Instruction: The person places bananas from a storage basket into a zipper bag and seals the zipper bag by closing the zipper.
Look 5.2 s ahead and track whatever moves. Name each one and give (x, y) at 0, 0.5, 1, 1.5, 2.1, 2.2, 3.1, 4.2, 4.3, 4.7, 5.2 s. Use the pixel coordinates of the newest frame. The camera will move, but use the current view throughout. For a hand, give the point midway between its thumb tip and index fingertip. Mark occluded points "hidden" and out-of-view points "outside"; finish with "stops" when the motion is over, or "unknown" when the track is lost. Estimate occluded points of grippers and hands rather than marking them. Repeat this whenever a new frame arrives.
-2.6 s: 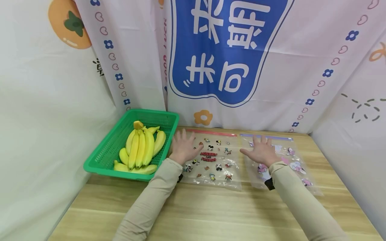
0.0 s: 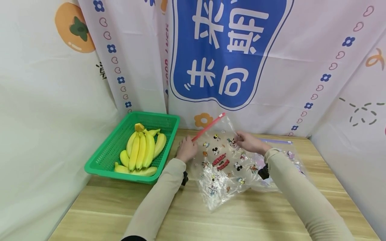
clear cartoon bag with red zipper: (221, 162) (230, 163) (234, 162) (234, 162) (230, 165) stops
left hand: (187, 137) (192, 142) (198, 150) (204, 152) (209, 152) (209, 153) (213, 152) (210, 156) stops
right hand: (231, 143) (234, 140) (233, 134) (232, 130) (209, 140) (208, 140) (212, 142) (212, 145) (212, 146) (216, 143) (215, 147)

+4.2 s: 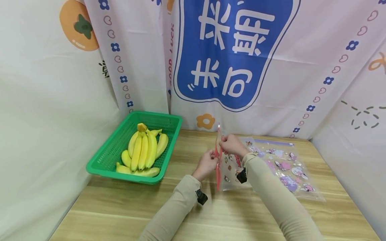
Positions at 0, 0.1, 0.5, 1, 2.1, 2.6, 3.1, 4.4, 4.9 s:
clear cartoon bag with red zipper: (231, 166) (231, 166) (232, 165) (233, 166) (234, 159) (233, 154) (234, 155) stops
left hand: (214, 157) (214, 157) (212, 158) (211, 157) (203, 154) (198, 154) (195, 154) (180, 132) (156, 133)
right hand: (216, 145) (215, 146) (220, 144) (218, 148) (227, 143) (232, 140) (236, 142) (229, 145) (229, 146)

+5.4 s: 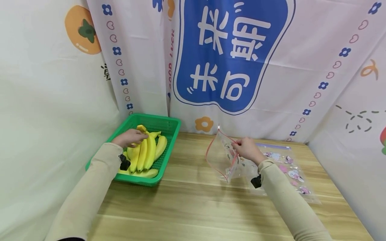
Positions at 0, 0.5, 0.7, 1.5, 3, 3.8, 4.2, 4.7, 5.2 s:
bunch of three yellow bananas: (143, 152) (143, 152) (143, 152) (144, 152) (147, 133) (169, 131) (188, 137) (204, 143) (211, 146)
left hand: (142, 138) (133, 135) (131, 135) (134, 139) (128, 122) (150, 121) (168, 127) (184, 129) (190, 134)

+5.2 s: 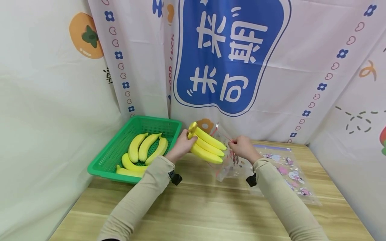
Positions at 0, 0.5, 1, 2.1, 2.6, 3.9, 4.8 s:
bunch of three yellow bananas: (207, 145) (210, 151) (213, 153) (214, 153) (215, 156) (224, 160) (235, 160)
left hand: (190, 135) (194, 138) (197, 138) (200, 140) (203, 147) (209, 151) (218, 150)
right hand: (227, 147) (225, 146) (223, 145) (220, 145) (220, 145) (223, 140) (227, 134)

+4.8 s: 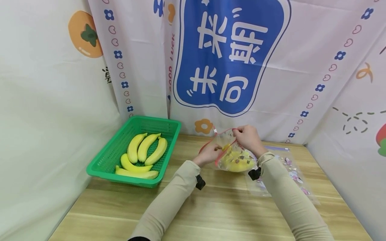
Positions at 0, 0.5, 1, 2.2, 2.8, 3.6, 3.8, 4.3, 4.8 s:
single yellow banana: (159, 152) (159, 152) (159, 152) (159, 152) (160, 151) (159, 151) (160, 150) (156, 145) (160, 137)
left hand: (218, 150) (204, 149) (175, 132) (155, 145) (155, 151) (154, 148) (154, 147) (150, 140) (153, 137)
right hand: (227, 134) (224, 137) (224, 140) stops

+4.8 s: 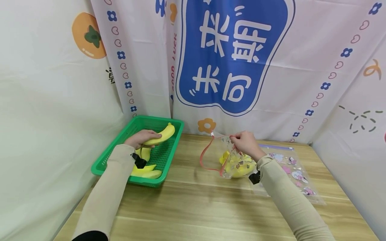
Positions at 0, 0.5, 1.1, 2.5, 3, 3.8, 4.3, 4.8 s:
single yellow banana: (163, 137) (172, 137) (188, 149) (211, 152) (213, 153) (218, 153) (221, 156) (224, 158)
left hand: (156, 137) (164, 137) (177, 149) (200, 152) (201, 152) (208, 146) (212, 147) (213, 146)

